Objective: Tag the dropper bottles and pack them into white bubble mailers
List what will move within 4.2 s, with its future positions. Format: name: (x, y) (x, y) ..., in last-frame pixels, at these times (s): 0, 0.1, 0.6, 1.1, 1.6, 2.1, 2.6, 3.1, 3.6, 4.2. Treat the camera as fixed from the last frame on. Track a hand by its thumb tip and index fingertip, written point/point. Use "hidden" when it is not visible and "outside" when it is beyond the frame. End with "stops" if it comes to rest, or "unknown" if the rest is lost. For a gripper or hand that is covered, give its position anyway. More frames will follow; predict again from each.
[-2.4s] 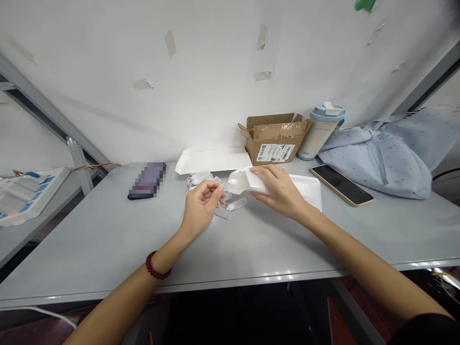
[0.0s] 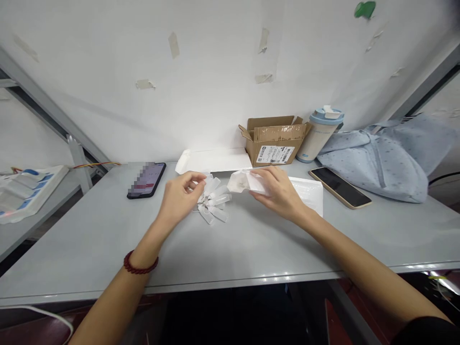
white bubble mailer: (280, 189) (282, 187) (280, 188) (276, 194) (275, 200) (267, 197) (255, 202) (269, 192) (284, 184) (282, 186)
small tagged dropper bottle: (213, 187) (213, 187) (210, 188) (222, 191) hidden hidden hidden hidden hidden hidden
left hand: (204, 184)/(207, 183) (201, 187)/(200, 185) (202, 190)/(200, 196) (213, 187)/(213, 192) (233, 207)/(241, 210) (231, 201)/(229, 199) (231, 196)/(227, 199) (227, 195)/(234, 185) (250, 189)/(249, 195) (226, 173)/(230, 170)
right hand: (252, 190)/(249, 175) (254, 187)/(252, 171) (254, 189)/(251, 173) (249, 194)/(245, 179) (245, 204)/(237, 189) (246, 208)/(240, 187) (243, 211)/(229, 193) (255, 193)/(241, 193) (257, 181)/(256, 169) (268, 200)/(256, 189)

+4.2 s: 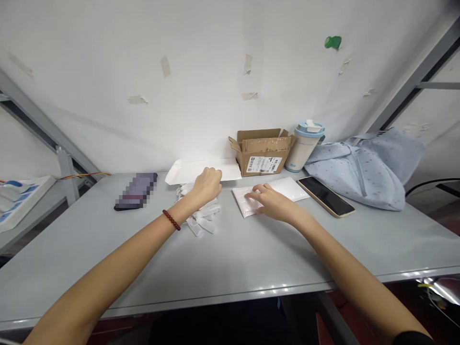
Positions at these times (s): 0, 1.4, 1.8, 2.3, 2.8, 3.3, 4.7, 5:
white bubble mailer: (203, 171) (225, 182) (251, 198) (252, 198) (253, 197) (262, 193) (256, 199) (264, 193)
small tagged dropper bottle: hidden hidden hidden hidden hidden (206, 203) (221, 196) hidden
left hand: (217, 183)/(221, 180) (194, 183)/(196, 177) (226, 204)/(229, 196) (220, 195)/(217, 206) (221, 197)/(213, 211) (195, 208)/(191, 212) (217, 196)/(221, 197) (201, 213)/(202, 208)
right hand: (258, 209)/(246, 199) (254, 194)/(245, 187) (242, 216)/(233, 185) (241, 215)/(233, 183) (243, 210)/(232, 188) (247, 199)/(240, 185) (245, 204)/(233, 191) (250, 197)/(241, 183)

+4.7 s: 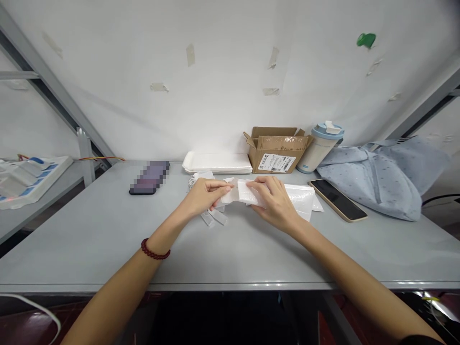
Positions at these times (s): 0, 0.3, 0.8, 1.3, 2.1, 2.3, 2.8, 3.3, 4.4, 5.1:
white bubble mailer: (270, 196) (277, 191) (278, 191) (279, 191) (269, 195) (277, 189) (276, 190) (272, 194) (267, 198) (252, 203)
small tagged dropper bottle: (222, 202) (222, 202) (221, 204) (223, 202) (230, 185) hidden hidden hidden hidden hidden
small tagged dropper bottle: hidden hidden hidden hidden hidden (217, 207) (224, 208) (222, 184) hidden hidden
left hand: (231, 188)/(233, 191) (214, 204)/(213, 199) (209, 208)/(206, 210) (212, 200)/(206, 205) (224, 187)/(223, 193) (212, 201)/(213, 202) (217, 201)/(213, 206) (214, 181)/(212, 187) (229, 193)/(226, 200) (232, 196)/(228, 200)
right hand: (256, 200)/(247, 186) (262, 194)/(255, 179) (262, 193)/(254, 178) (262, 194)/(255, 179) (256, 198)/(247, 188) (262, 191)/(256, 178) (260, 192)/(254, 180) (257, 197)/(249, 185) (255, 201)/(245, 189) (251, 205)/(237, 189)

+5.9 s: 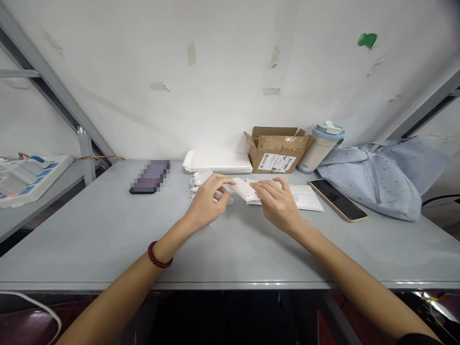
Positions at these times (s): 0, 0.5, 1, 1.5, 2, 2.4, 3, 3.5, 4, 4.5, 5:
white bubble mailer: (264, 192) (292, 209) (289, 224) (289, 219) stops
white bubble mailer: (217, 161) (217, 161) (217, 161) (217, 161) (217, 161) (217, 160) (210, 151) (235, 159) (249, 169) (269, 195) (272, 200)
left hand: (231, 191)/(237, 186) (262, 217)/(250, 231) (262, 234)/(244, 249) (209, 177)/(208, 186) (183, 172)/(190, 165) (183, 176)/(191, 166) (185, 162)/(186, 148) (197, 169)/(205, 156) (210, 169)/(204, 167) (237, 198)/(237, 193) (237, 201)/(232, 211)
right hand: (264, 191)/(249, 189) (259, 191)/(262, 196) (257, 204)/(259, 211) (256, 198)/(257, 205) (257, 195)/(255, 198) (257, 195)/(256, 200) (254, 194)/(251, 190) (248, 196)/(253, 168) (273, 182)/(256, 166) (252, 208)/(242, 181) (247, 215)/(240, 186)

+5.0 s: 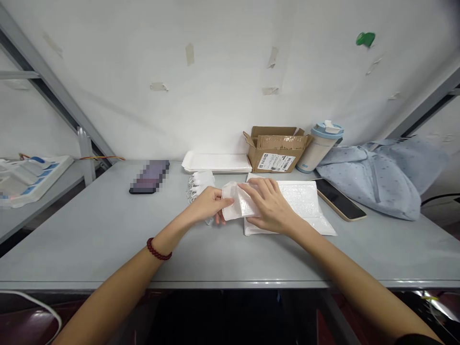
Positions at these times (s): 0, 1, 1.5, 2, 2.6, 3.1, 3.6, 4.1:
white bubble mailer: (270, 199) (272, 195) (279, 195) (271, 197) (273, 195) (273, 194) (274, 196) (269, 197)
small tagged dropper bottle: hidden (216, 202) (219, 187) hidden hidden hidden hidden hidden
left hand: (237, 201)/(231, 210) (207, 207)/(209, 207) (208, 187)/(207, 192) (229, 198)/(232, 199) (193, 198)/(192, 198) (191, 200)/(190, 204) (203, 190)/(198, 194) (228, 199)/(228, 209)
right hand: (247, 214)/(239, 186) (256, 199)/(248, 185) (260, 196)/(252, 183) (254, 201)/(244, 188) (257, 198)/(249, 183) (256, 199)/(249, 183) (256, 199)/(249, 185) (253, 202)/(244, 188)

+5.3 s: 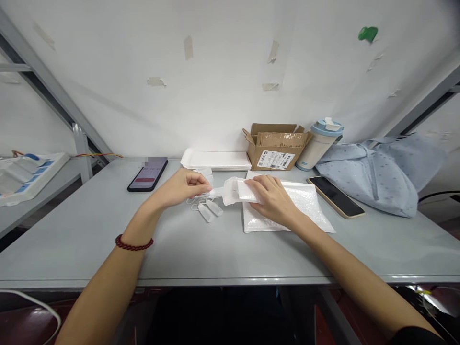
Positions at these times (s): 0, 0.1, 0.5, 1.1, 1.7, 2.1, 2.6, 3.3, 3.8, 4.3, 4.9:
white bubble mailer: (271, 195) (270, 195) (267, 198) (269, 194) (271, 193) (279, 192) (284, 188) (292, 209) stops
left hand: (213, 188)/(209, 195) (219, 192)/(216, 198) (231, 202)/(233, 211) (229, 191)/(222, 199) (227, 180)/(232, 188) (235, 201)/(248, 183) (238, 192)/(240, 198) (249, 209)/(251, 209) (212, 163)/(215, 166) (220, 162)/(219, 165) (236, 180)/(237, 184)
right hand: (254, 198)/(245, 185) (252, 200)/(243, 187) (249, 203)/(239, 189) (251, 198)/(244, 182) (262, 192)/(245, 188) (265, 189)/(252, 188) (260, 188)/(254, 183) (255, 203)/(259, 195) (252, 203)/(256, 200) (252, 204)/(254, 197) (258, 187)/(249, 177)

